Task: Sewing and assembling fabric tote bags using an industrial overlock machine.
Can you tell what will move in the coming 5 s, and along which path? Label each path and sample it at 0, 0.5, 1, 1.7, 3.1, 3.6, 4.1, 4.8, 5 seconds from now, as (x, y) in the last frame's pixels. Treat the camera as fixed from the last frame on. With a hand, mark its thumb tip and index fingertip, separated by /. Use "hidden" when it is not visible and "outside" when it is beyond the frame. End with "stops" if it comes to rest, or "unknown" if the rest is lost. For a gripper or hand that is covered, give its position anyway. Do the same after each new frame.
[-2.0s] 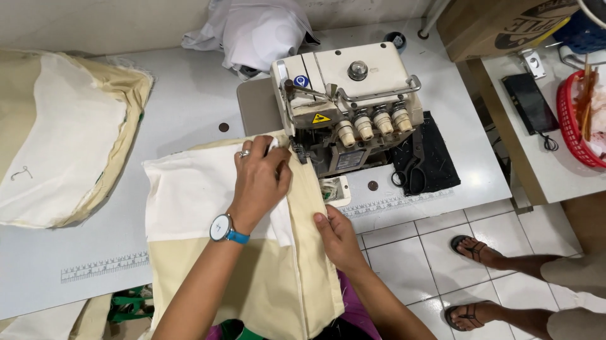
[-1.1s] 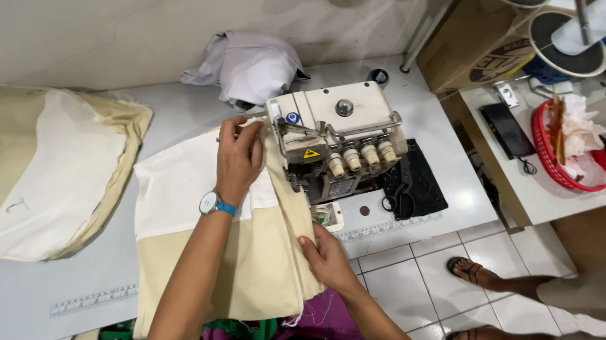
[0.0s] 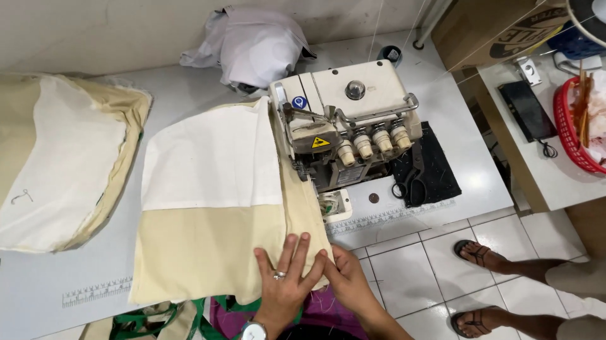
cream and white tote bag with green handles: (227, 206) (230, 196) (225, 189) (217, 171) (215, 169) (215, 169) (218, 172) (212, 156) (208, 148)
left hand: (313, 264)/(321, 252) (315, 255)/(315, 258) (311, 245)/(313, 245) (288, 222)/(300, 217) (289, 222)/(301, 217) (294, 228)/(305, 214) (303, 225)/(306, 220) (292, 203)/(300, 196) (281, 193)/(295, 185)
right hand: (318, 254)/(320, 264) (316, 248)/(307, 248) (317, 240)/(308, 237) (308, 233)/(308, 229) (317, 233)/(323, 242) (317, 233)/(324, 241) (312, 232)/(313, 224) (307, 202)/(302, 195) (316, 208)/(313, 195)

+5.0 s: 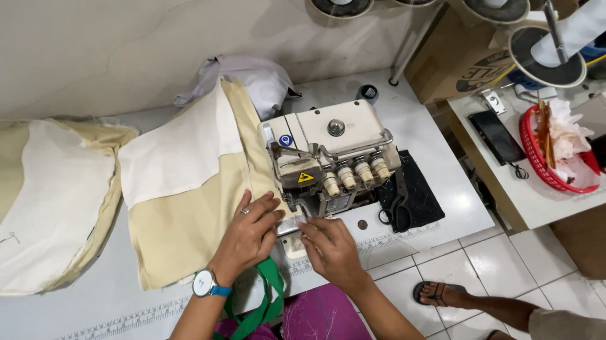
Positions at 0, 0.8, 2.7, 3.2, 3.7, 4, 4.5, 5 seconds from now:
cream and white tote bag with green handles: (199, 184) (181, 197) outside outside outside stops
cream and white tote bag with green handles and pen mark: (49, 203) (49, 203) (49, 203) (49, 203) (49, 203) (47, 199) outside (150, 302)
black scissors: (399, 203) (397, 204) hidden hidden hidden (408, 178) (401, 181) (401, 181)
left hand: (270, 224)/(283, 216) (264, 195)/(260, 175) outside outside (101, 237)/(67, 217) (118, 243)/(128, 240) (84, 325)/(79, 320) (195, 250)/(182, 233)
right hand: (304, 237)/(301, 224) (391, 219)/(397, 226) unknown

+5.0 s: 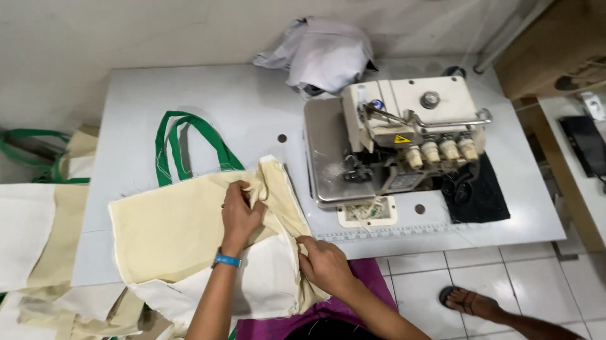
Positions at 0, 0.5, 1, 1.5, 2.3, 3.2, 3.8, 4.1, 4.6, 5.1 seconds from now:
cream and white tote bag with green handles and pen mark: (213, 241) (220, 241) (273, 221) (280, 243) (285, 236) (294, 226) (301, 213) (293, 215) (259, 195) (252, 170)
left hand: (256, 204)/(247, 186) (284, 171)/(268, 158) (341, 169)/(334, 153) (345, 204)/(362, 179) (364, 185)/(353, 179) (348, 184)/(356, 167) (294, 168)/(289, 151) (240, 227)/(208, 226) (165, 188)/(146, 193) (167, 139)/(152, 143)
right hand: (300, 256)/(299, 243) (309, 227)/(315, 209) (341, 244)/(341, 257) (343, 282)/(334, 288) (358, 262)/(347, 263) (365, 249)/(351, 243) (372, 225)/(358, 212) (369, 235)/(356, 231) (364, 226)/(350, 222) (359, 215)/(347, 209)

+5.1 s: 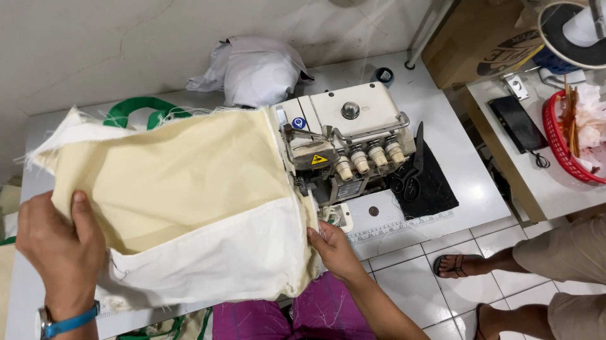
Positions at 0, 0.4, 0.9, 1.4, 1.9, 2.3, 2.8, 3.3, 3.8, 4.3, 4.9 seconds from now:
cream and white tote bag with green handles and pen mark: (185, 208) (208, 209) (222, 215) (218, 203) (210, 191) (199, 175) (195, 167) (184, 203) (179, 212) (170, 217) (174, 223)
left hand: (76, 194)/(61, 201) (234, 243)/(196, 209) (295, 273)/(299, 267) (303, 271)/(317, 255) (292, 243)/(305, 230) (277, 219)/(293, 206) (286, 200)/(287, 182) (284, 194)/(279, 170) (257, 193)/(268, 176) (243, 175)/(270, 172) (253, 185)/(272, 180)
right hand: (308, 231)/(297, 226) (307, 237)/(305, 236) (315, 258)/(320, 270) (317, 252)/(315, 259) (313, 227)/(311, 237) (314, 227)/(309, 235) (356, 240)/(348, 241) (568, 260)/(589, 253) (281, 256)/(274, 244) (241, 249)/(236, 246) (243, 245)/(236, 244)

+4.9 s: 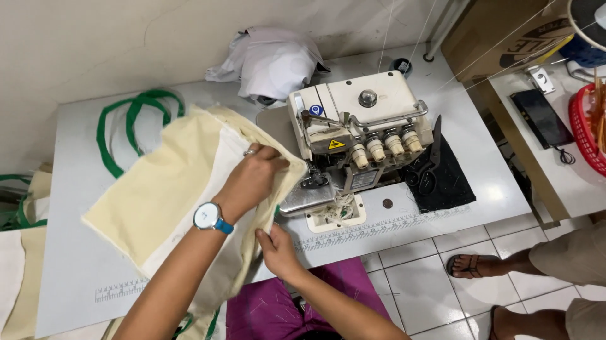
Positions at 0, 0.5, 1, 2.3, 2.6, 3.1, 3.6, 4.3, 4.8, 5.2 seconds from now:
cream and white tote bag with green handles and pen mark: (194, 206) (234, 264) (249, 268) (249, 246) (246, 246) (246, 242) (245, 232) (240, 213) (235, 202) (237, 199)
left hand: (270, 171)/(289, 167) (299, 205)/(305, 183) (294, 200)/(310, 181) (305, 190)/(302, 165) (335, 223)/(333, 209) (317, 220)/(314, 207) (311, 204)/(310, 186) (300, 167)/(298, 156) (291, 148)/(290, 136) (317, 257)/(314, 251)
right hand: (259, 231)/(252, 229) (314, 270)/(302, 263) (333, 263)/(320, 251) (328, 209)/(319, 210) (333, 221)/(320, 218) (327, 218)/(317, 219) (325, 218)/(316, 220) (325, 215)/(317, 212) (324, 216)/(315, 216) (328, 242)/(321, 236)

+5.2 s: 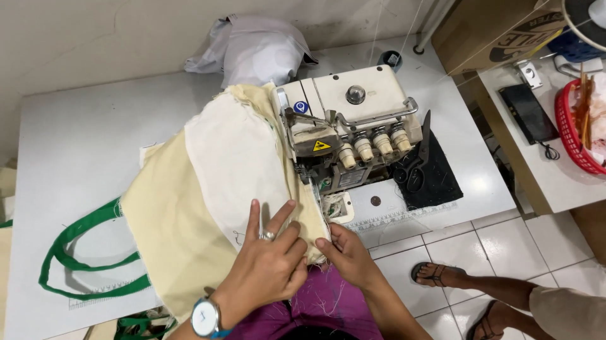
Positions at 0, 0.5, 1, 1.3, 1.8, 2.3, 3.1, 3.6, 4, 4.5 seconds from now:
cream and white tote bag with green handles and pen mark: (220, 198) (219, 189) (213, 171) (209, 162) (197, 151) (183, 210) (184, 235) (190, 247) (210, 268) (234, 266)
left hand: (304, 258)/(301, 252) (313, 254)/(323, 235) (293, 222)/(305, 213) (291, 209)/(302, 198) (276, 184)/(290, 175) (273, 176)/(273, 151) (253, 176)/(268, 171) (237, 194)/(276, 177) (253, 196)/(277, 192) (280, 197)/(292, 193)
right hand: (316, 241)/(309, 235) (321, 226)/(319, 230) (313, 208)/(311, 219) (315, 203)/(313, 216) (342, 221)/(340, 215) (334, 236)/(329, 229) (267, 236)/(258, 243) (262, 243)/(256, 233) (277, 256)/(268, 259) (306, 253)/(299, 240)

